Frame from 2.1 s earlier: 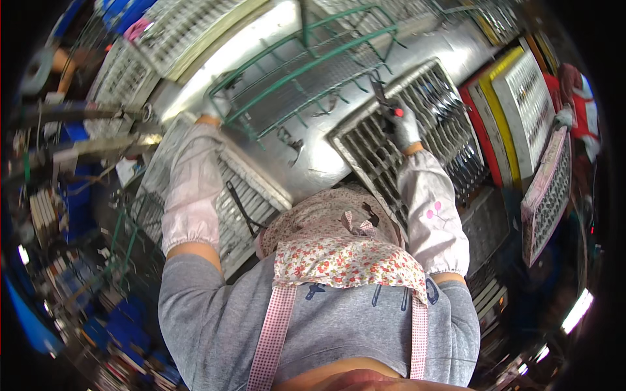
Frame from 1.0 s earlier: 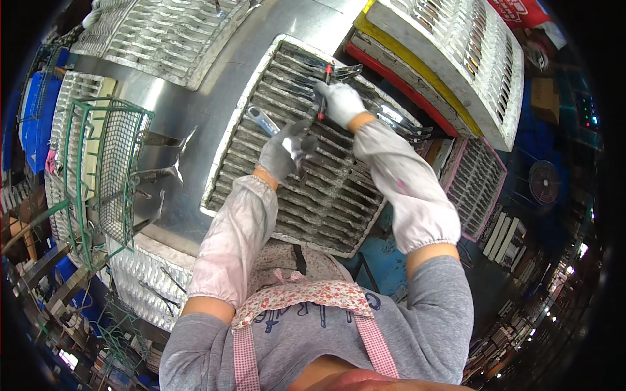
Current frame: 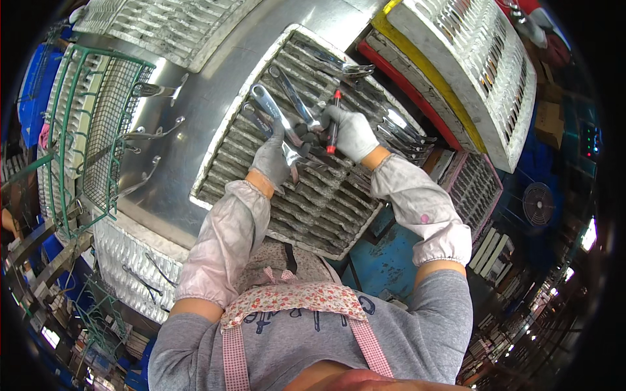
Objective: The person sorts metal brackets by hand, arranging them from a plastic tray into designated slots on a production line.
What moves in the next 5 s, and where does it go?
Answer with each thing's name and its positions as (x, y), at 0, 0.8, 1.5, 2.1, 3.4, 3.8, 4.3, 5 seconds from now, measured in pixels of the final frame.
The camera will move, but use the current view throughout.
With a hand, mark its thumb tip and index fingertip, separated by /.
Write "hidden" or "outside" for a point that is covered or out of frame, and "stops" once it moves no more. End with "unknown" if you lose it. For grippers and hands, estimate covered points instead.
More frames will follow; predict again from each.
black marker with red ends: (334, 121) (328, 112) (245, 213) (214, 210) (242, 260) (203, 195) (138, 149) (160, 175)
bunch of Y-shaped metal brackets: (282, 132) (206, 178) (159, 241) (140, 253) (169, 272) (125, 233) (90, 137) (154, 48)
Y-shaped metal bracket: hidden (324, 82) (207, 191) (191, 201) (218, 255) (181, 187) (124, 154) (144, 183)
green wire hanging basket: (98, 137) (98, 137) (98, 137) (98, 137) (98, 137) (98, 137) (112, 70) (122, 89)
left hand: (274, 121)/(295, 120) (183, 179)/(226, 168) (126, 239)/(163, 225) (106, 256)/(135, 233) (179, 283)/(175, 273) (138, 243)/(135, 231) (92, 134)/(105, 132) (152, 47)/(160, 56)
right hand: (321, 130)/(322, 120) (329, 124)/(326, 97) (232, 229)/(225, 201) (205, 222)/(196, 197) (221, 253)/(212, 258) (196, 204)/(175, 191) (135, 161)/(132, 141) (151, 192)/(151, 168)

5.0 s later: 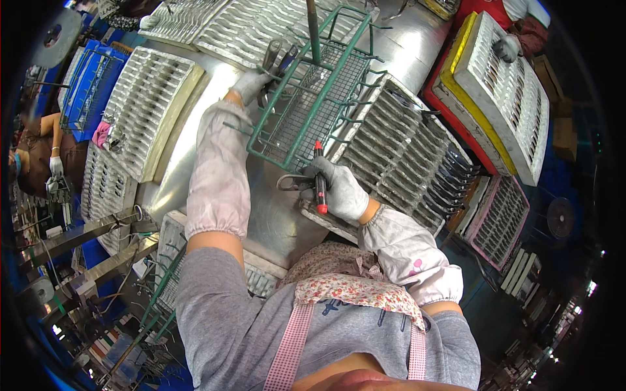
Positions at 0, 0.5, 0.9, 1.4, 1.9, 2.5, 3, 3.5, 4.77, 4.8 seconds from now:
black marker with red ends: (320, 178) (341, 180) (284, 251) (246, 258) (318, 196) (426, 112) (447, 116) (413, 225) (421, 210) (428, 214)
bunch of Y-shaped metal brackets: (274, 70) (251, 126) (262, 252) (225, 305) hidden hidden hidden hidden hidden hidden
Y-shaped metal bracket: (299, 183) (322, 178) (272, 261) (235, 262) (313, 202) hidden hidden hidden hidden hidden
bunch of Y-shaped metal brackets: hidden hidden hidden hidden hidden hidden hidden (377, 212) (389, 216) (397, 216)
green wire hanging basket: (311, 98) (310, 80) (310, 80) (310, 80) hidden hidden hidden hidden hidden hidden
left hand: (274, 69)/(277, 79) (246, 126)/(250, 137) (266, 255)/(281, 252) (215, 306)/(232, 286) (261, 262)/(249, 248) (343, 228)/(342, 223) (334, 216)/(326, 207) (384, 203)/(388, 205) (390, 216)/(391, 224) (394, 220)/(396, 227)
right hand: (307, 191)/(310, 171) (315, 188)/(318, 174) (287, 252)/(273, 252) (248, 261)/(240, 256) (318, 195)/(313, 189) (422, 110)/(423, 109) (445, 118)/(443, 115) (415, 224)/(412, 221) (418, 210)/(419, 209) (420, 214)/(422, 212)

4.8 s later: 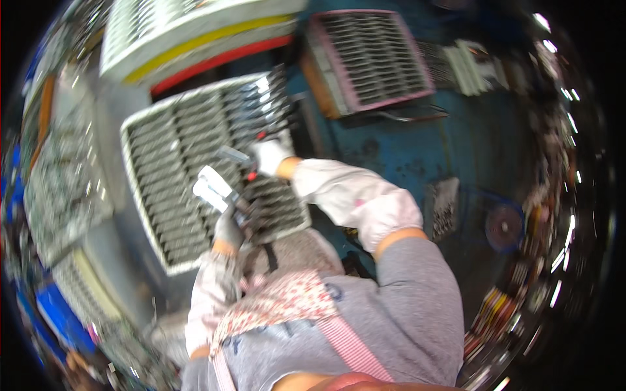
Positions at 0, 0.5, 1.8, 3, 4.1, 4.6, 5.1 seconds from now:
black marker with red ends: (256, 155) (268, 124) (189, 276) (172, 261) (158, 274) (152, 337) (149, 318)
bunch of Y-shaped metal brackets: (225, 198) (201, 206) (178, 330) (147, 325) (163, 343) (170, 358) (142, 336)
Y-shaped metal bracket: hidden hidden (189, 294) (152, 256) (142, 280) (155, 348) (156, 326)
green wire hanging basket: (133, 356) (133, 356) (133, 356) (133, 356) (133, 356) (133, 356) (109, 335)
left hand: (226, 204)/(238, 204) (202, 214)/(214, 200) (186, 325)/(176, 328) (165, 330)/(160, 318) (169, 349)/(173, 333) (170, 359)/(175, 351) (143, 342)/(152, 332)
right hand: (247, 166)/(248, 161) (268, 127)/(267, 125) (202, 288)/(184, 301) (167, 267)/(157, 262) (161, 292)/(149, 278) (157, 336)/(149, 338) (157, 322)/(151, 323)

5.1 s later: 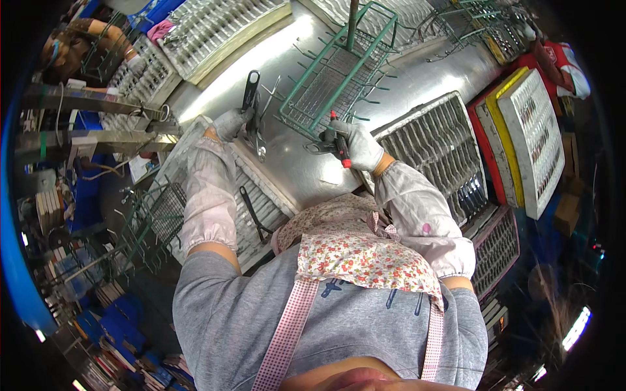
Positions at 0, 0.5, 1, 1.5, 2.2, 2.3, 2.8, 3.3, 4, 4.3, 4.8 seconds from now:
black marker with red ends: (339, 140) (356, 145) (368, 146) (354, 134) (361, 133) (372, 135) (402, 174) (460, 189) (467, 196) (460, 217) (466, 192)
bunch of Y-shaped metal brackets: (253, 109) (275, 87) (325, 66) hidden hidden hidden hidden hidden hidden hidden hidden
Y-shaped metal bracket: (325, 148) (339, 152) (348, 152) (328, 135) (335, 133) (347, 133) (402, 162) hidden hidden hidden hidden
bunch of Y-shaped metal brackets: hidden hidden hidden hidden hidden hidden hidden (426, 203) (437, 196) (440, 208) (431, 192)
green wire hanging basket: (337, 78) (354, 77) (367, 82) (373, 81) (367, 80) (380, 83) (382, 37) hidden hidden hidden hidden
left hand: (251, 112)/(258, 123) (286, 88)/(282, 102) (322, 77)/(314, 79) (324, 78)/(326, 81) (307, 79)/(306, 76) (293, 98)/(294, 93) (386, 188)/(392, 179) (432, 193)/(436, 199) (438, 190)/(436, 202) (447, 205)/(443, 210) (433, 195)/(432, 195)
right hand: (332, 149)/(331, 141) (351, 154)/(341, 140) (356, 152)/(348, 141) (354, 146)/(346, 128) (363, 139)/(357, 120) (361, 142)/(360, 124) (401, 174)/(405, 169) (455, 189)/(452, 190) (458, 196)/(458, 195) (459, 215)/(461, 212) (468, 194)/(468, 192)

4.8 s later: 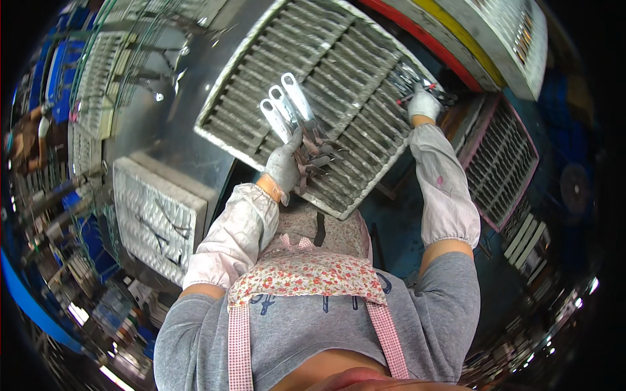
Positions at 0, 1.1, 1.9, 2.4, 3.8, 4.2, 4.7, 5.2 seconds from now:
black marker with red ends: (413, 95) (214, 210) (167, 248) (156, 249) (157, 205) (173, 179) (152, 158) (159, 138)
bunch of Y-shaped metal brackets: (298, 125) (151, 203) (156, 251) (150, 256) (145, 245) (151, 241) (142, 204) (141, 224)
Y-shaped metal bracket: hidden (200, 207) (161, 244) (152, 245) (147, 202) (164, 179) (146, 160) (149, 137)
left hand: (297, 129)/(313, 126) (157, 217)/(151, 190) (163, 254)/(150, 250) (163, 264)/(145, 254) (152, 248)/(139, 240) (157, 243)/(145, 235) (148, 208)/(157, 203) (138, 220)/(144, 213)
right hand: (416, 96)/(416, 94) (202, 205)/(191, 205) (169, 241)/(152, 246) (160, 242)/(143, 247) (158, 203)/(144, 205) (170, 180)/(159, 179) (155, 162)/(149, 159) (160, 141)/(155, 137)

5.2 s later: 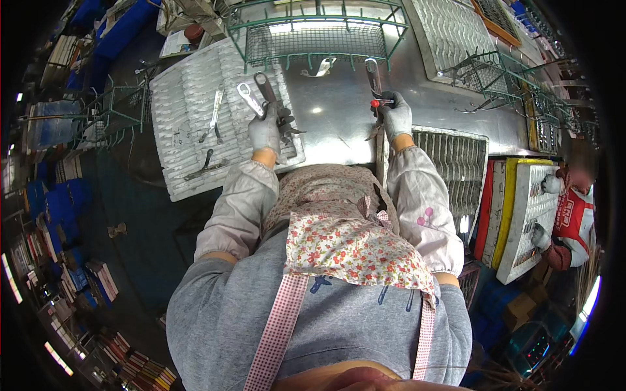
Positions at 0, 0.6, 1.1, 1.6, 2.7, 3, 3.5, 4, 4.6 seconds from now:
black marker with red ends: (382, 102) (390, 110) (394, 118) (402, 137) (444, 212) (465, 227) (460, 232) (465, 194) (465, 198)
bunch of Y-shaped metal brackets: (264, 106) (275, 100) (251, 23) hidden hidden hidden hidden hidden hidden
Y-shaped metal bracket: (376, 88) (387, 96) (390, 102) (391, 113) hidden hidden hidden hidden hidden
Y-shaped metal bracket: hidden hidden hidden hidden (451, 209) (431, 210) (447, 197) (446, 165) (438, 151)
Y-shaped metal bracket: hidden hidden hidden hidden hidden hidden (466, 226) (457, 186) (463, 175)
left hand: (274, 102)/(280, 104) (286, 106)/(288, 110) (251, 30)/(256, 22) (188, 111)/(196, 104) (447, 208)/(445, 211) (437, 210)/(433, 215) (450, 197)/(447, 200) (448, 170)/(450, 168) (436, 157)/(442, 151)
right hand: (380, 103)/(379, 95) (387, 112)/(387, 103) (390, 118)/(391, 109) (400, 136)/(405, 134) (444, 217)/(446, 212) (461, 222)/(461, 224) (461, 234)/(466, 232) (460, 196)/(454, 187) (460, 183)/(465, 182)

